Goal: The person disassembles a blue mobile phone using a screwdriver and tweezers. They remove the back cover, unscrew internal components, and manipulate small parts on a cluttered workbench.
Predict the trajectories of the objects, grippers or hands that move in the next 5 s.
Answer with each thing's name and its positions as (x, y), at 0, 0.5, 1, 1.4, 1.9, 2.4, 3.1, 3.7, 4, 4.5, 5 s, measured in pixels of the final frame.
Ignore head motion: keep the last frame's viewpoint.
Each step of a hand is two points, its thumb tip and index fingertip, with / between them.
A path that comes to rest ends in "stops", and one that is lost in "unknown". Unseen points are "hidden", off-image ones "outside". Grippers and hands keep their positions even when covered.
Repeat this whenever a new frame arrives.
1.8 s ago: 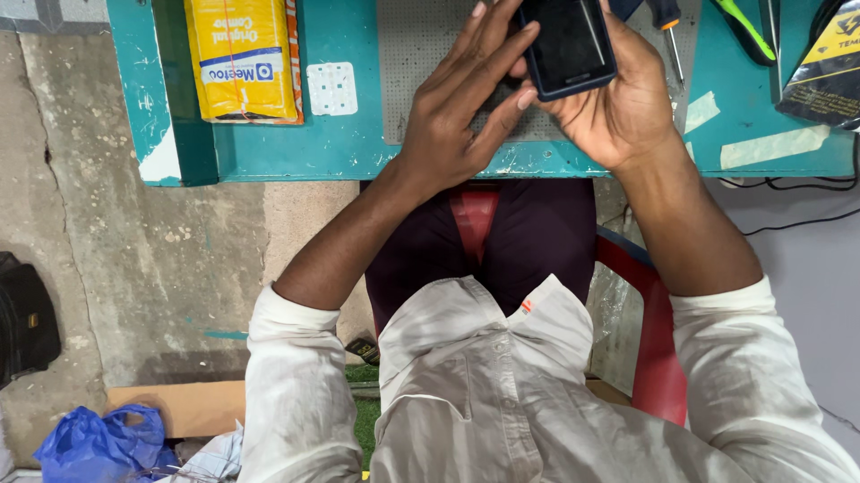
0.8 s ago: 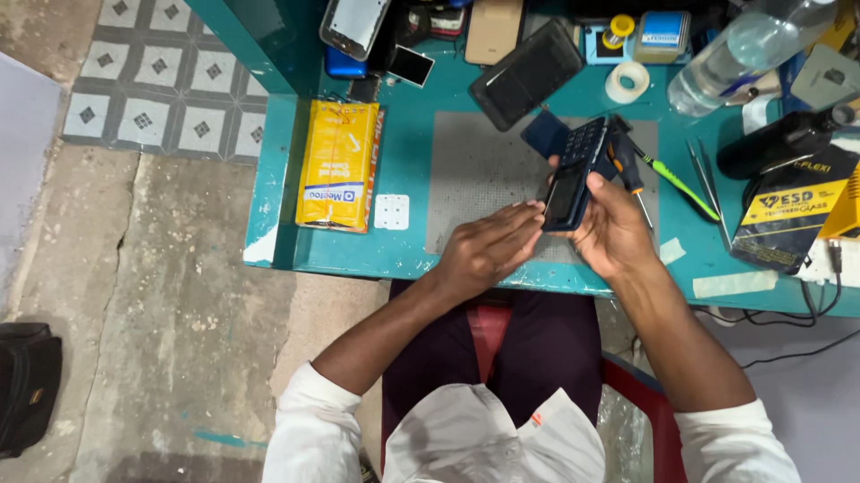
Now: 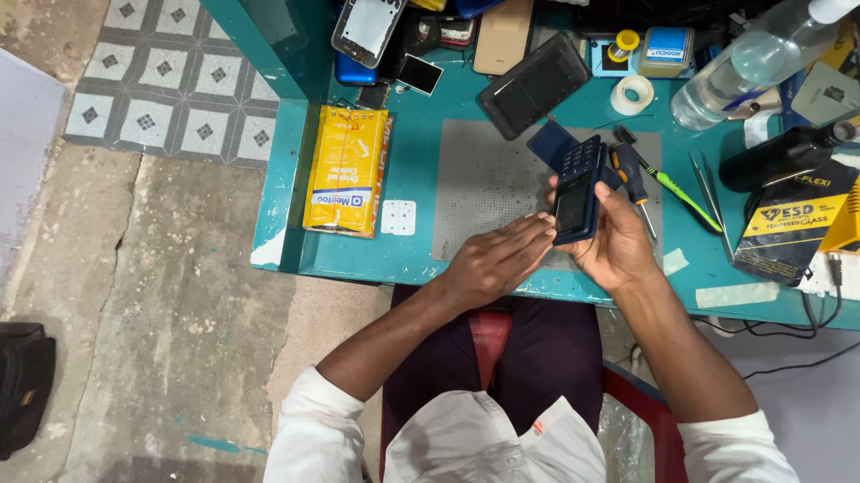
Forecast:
dark blue keypad phone: (578, 188) (578, 190) (577, 192) (585, 185) (592, 189) (591, 189) (589, 188) (563, 206) (563, 203) (540, 212) (537, 204)
left hand: (545, 254)/(551, 234) (545, 253)/(555, 234) (550, 254)/(553, 236) (548, 247)/(552, 231) (541, 240)/(543, 224) (536, 237)/(538, 223) (543, 241)/(545, 228) (542, 245)/(558, 231) (536, 243)/(556, 229) (542, 267)/(579, 261) (529, 231)/(541, 183)
right hand: (603, 185)/(558, 181) (604, 183)/(559, 181) (605, 183)/(552, 185) (608, 186)/(568, 177) (609, 189)/(576, 169) (601, 194)/(575, 169) (613, 188)/(570, 174) (586, 198)/(543, 197) (587, 188)/(543, 191) (560, 204)/(539, 187) (554, 216)/(549, 178)

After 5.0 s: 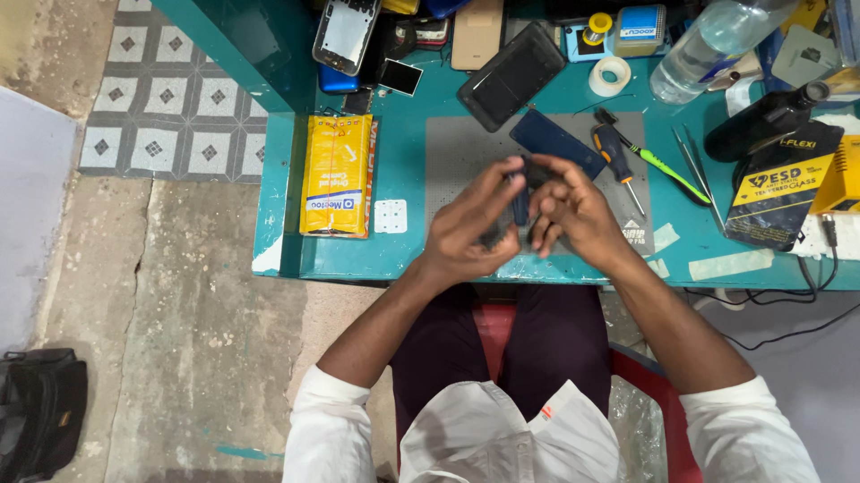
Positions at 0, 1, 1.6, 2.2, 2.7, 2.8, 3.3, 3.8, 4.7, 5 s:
dark blue keypad phone: (521, 195) (517, 200) (512, 199) (518, 191) (518, 189) (519, 190) (507, 187) (490, 187) (494, 215) (503, 233)
gray and orange screwdriver: (618, 165) (618, 165) (618, 165) (618, 165) (618, 165) (618, 165) (618, 165) (613, 162) (645, 151) (624, 172)
left hand: (514, 222)/(517, 173) (500, 207)/(497, 163) (497, 202)/(495, 166) (483, 195)/(491, 158) (481, 193)/(492, 161) (481, 193)/(492, 160) (476, 188)/(500, 151) (460, 160)/(502, 158) (476, 164)/(530, 176) (502, 182)/(545, 206)
right hand: (541, 206)/(534, 169) (513, 237)/(521, 180) (505, 237)/(515, 183) (501, 231)/(518, 185) (501, 231)/(516, 188) (500, 232)/(516, 188) (490, 240)/(508, 188) (609, 182)/(617, 148) (635, 166)/(666, 139) (597, 189)/(684, 145)

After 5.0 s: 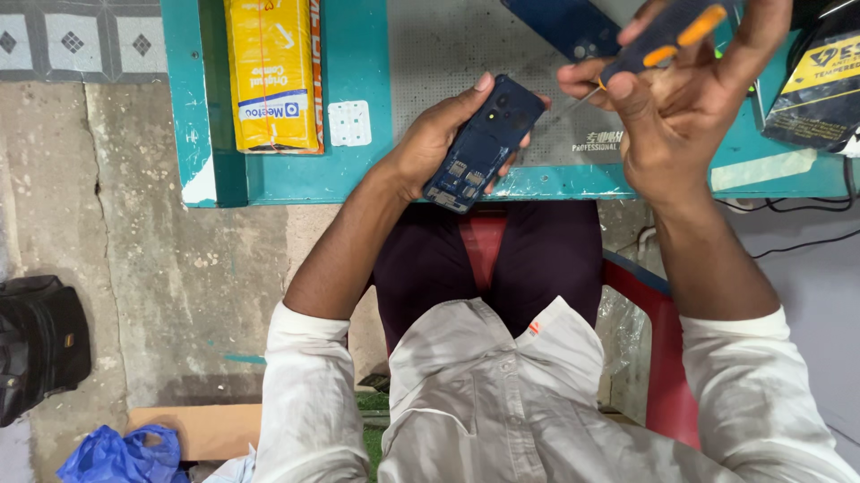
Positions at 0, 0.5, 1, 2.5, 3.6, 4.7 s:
dark blue keypad phone: (484, 144) (486, 148) (484, 147) (504, 165) (503, 74) (496, 91)
gray and orange screwdriver: (652, 51) (610, 135) (600, 150) (598, 181) (671, 54) (642, 55)
left hand: (479, 73)/(540, 102) (484, 79)/(532, 123) (483, 83)/(524, 132) (505, 134)/(539, 107) (523, 128)/(481, 45) (523, 140)/(479, 62)
right hand: (610, 77)/outside (566, 127)/(672, 145) (554, 136)/(636, 161) (543, 179)/(656, 200) (624, 85)/(792, 34) (625, 79)/outside

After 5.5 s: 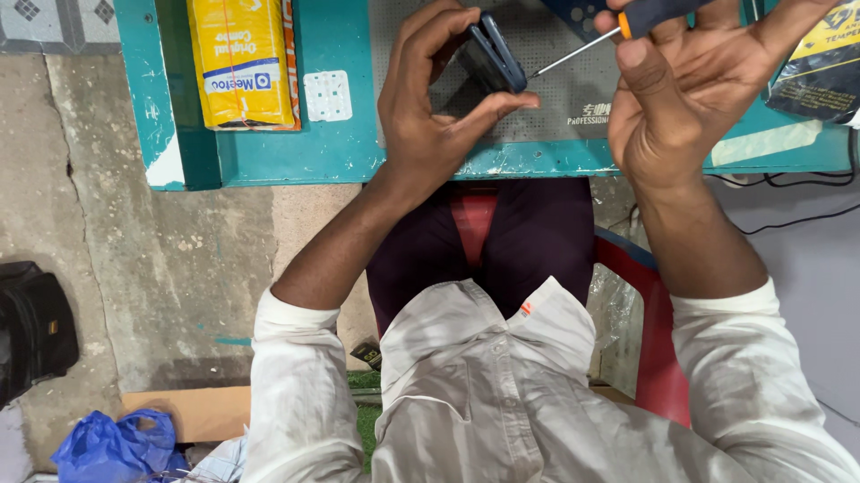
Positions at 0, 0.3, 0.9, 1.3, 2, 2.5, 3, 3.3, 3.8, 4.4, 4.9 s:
dark blue keypad phone: (496, 54) (502, 54) (518, 72) (519, 91) (520, 90) (529, 106) (521, 100) (530, 108) stops
gray and orange screwdriver: (656, 12) (656, 13) (638, 74) (614, 124) (594, 162) (609, 178) (609, 173) (601, 181) (603, 178) (605, 176) (614, 152)
left hand: (528, 107)/(470, 19) (528, 112)/(477, 17) (485, 111)/(482, 4) (484, 125)/(501, 19) (486, 131)/(508, 18) (504, 151)/(525, 52) (503, 145)/(522, 44) (505, 145)/(522, 43) (504, 152)/(523, 54) (509, 151)/(521, 51) (513, 148)/(518, 51)
right hand: (635, 48)/outside (625, 44)/outside (580, 90)/(760, 74) (560, 123)/(707, 147) (681, 224)/(600, 136) (715, 231)/(573, 146) (680, 234)/(573, 135) (680, 251)/(601, 164) (692, 228)/(567, 149) (576, 217)/(557, 138) (591, 169)/(621, 113)

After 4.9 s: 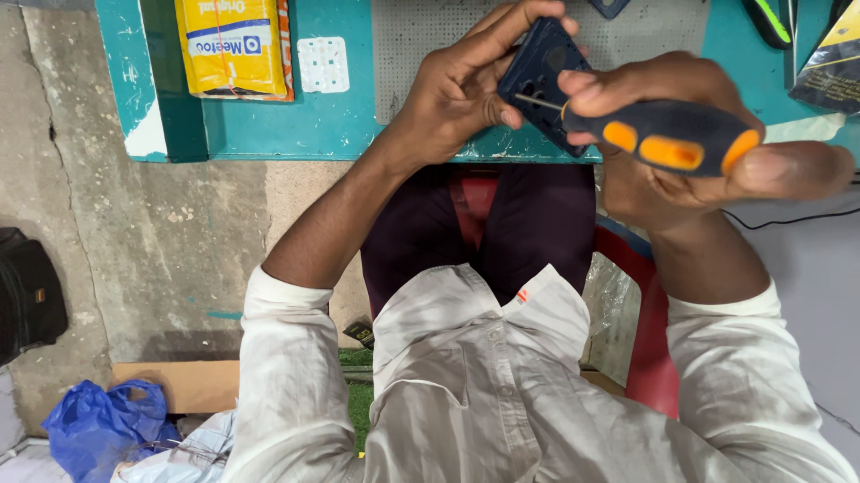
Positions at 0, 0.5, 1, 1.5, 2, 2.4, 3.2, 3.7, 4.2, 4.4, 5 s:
dark blue keypad phone: (546, 83) (554, 87) (552, 80) (554, 74) (556, 72) (554, 66) (548, 62) (551, 62) (558, 68) (556, 68) (551, 61)
gray and orange screwdriver: (640, 131) (649, 107) (654, 107) (672, 53) (681, 31) (676, 8) (683, 15) (688, 24) (688, 39) (690, 49) (678, 15)
left hand: (529, 127)/(541, 21) (532, 127)/(551, 17) (530, 118)/(543, 9) (523, 112)/(534, 1) (530, 110)/(531, 1) (539, 103)/outside (539, 107)/outside (537, 107)/(519, 2) (535, 114)/(523, 9) (535, 118)/(524, 7) (536, 108)/(516, 6)
right hand: (613, 149)/(650, 89) (614, 132)/(688, 63) (591, 111)/(773, 61) (612, 89)/(801, 27) (613, 73)/outside (636, 47)/outside (649, 51)/outside (642, 62)/outside (632, 74)/outside (608, 88)/outside (647, 70)/outside

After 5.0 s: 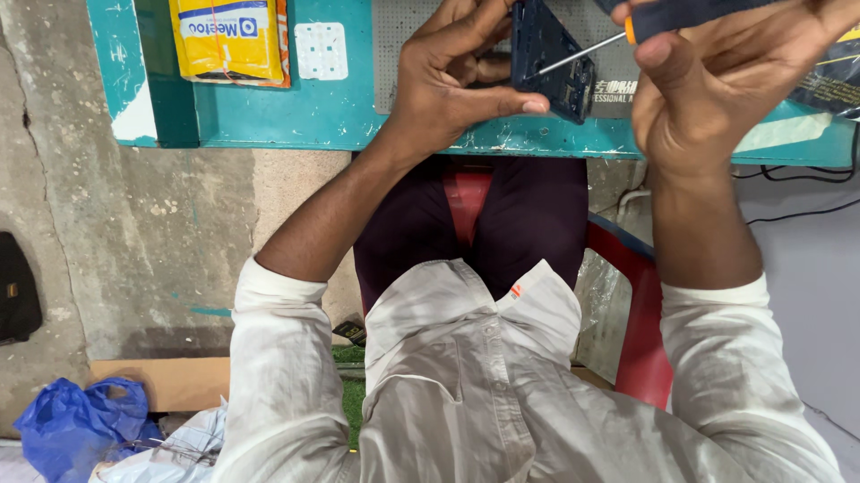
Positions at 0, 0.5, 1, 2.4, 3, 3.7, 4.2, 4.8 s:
dark blue keypad phone: (552, 56) (539, 44) (526, 35) (546, 27) (546, 27) (533, 33) (525, 38) (525, 33)
gray and orange screwdriver: (679, 13) outside (588, 30) (532, 39) stops
left hand: (535, 104)/outside (529, 85)/outside (516, 60)/outside (523, 59)/outside (524, 60)/outside (517, 55)/outside (494, 50)/outside (486, 46)/outside
right hand: (646, 68)/outside (674, 29)/outside (603, 57)/outside (548, 81)/(586, 4) (545, 70)/(589, 10) (542, 77)/(552, 11) (522, 88)/(542, 6) (509, 85)/outside

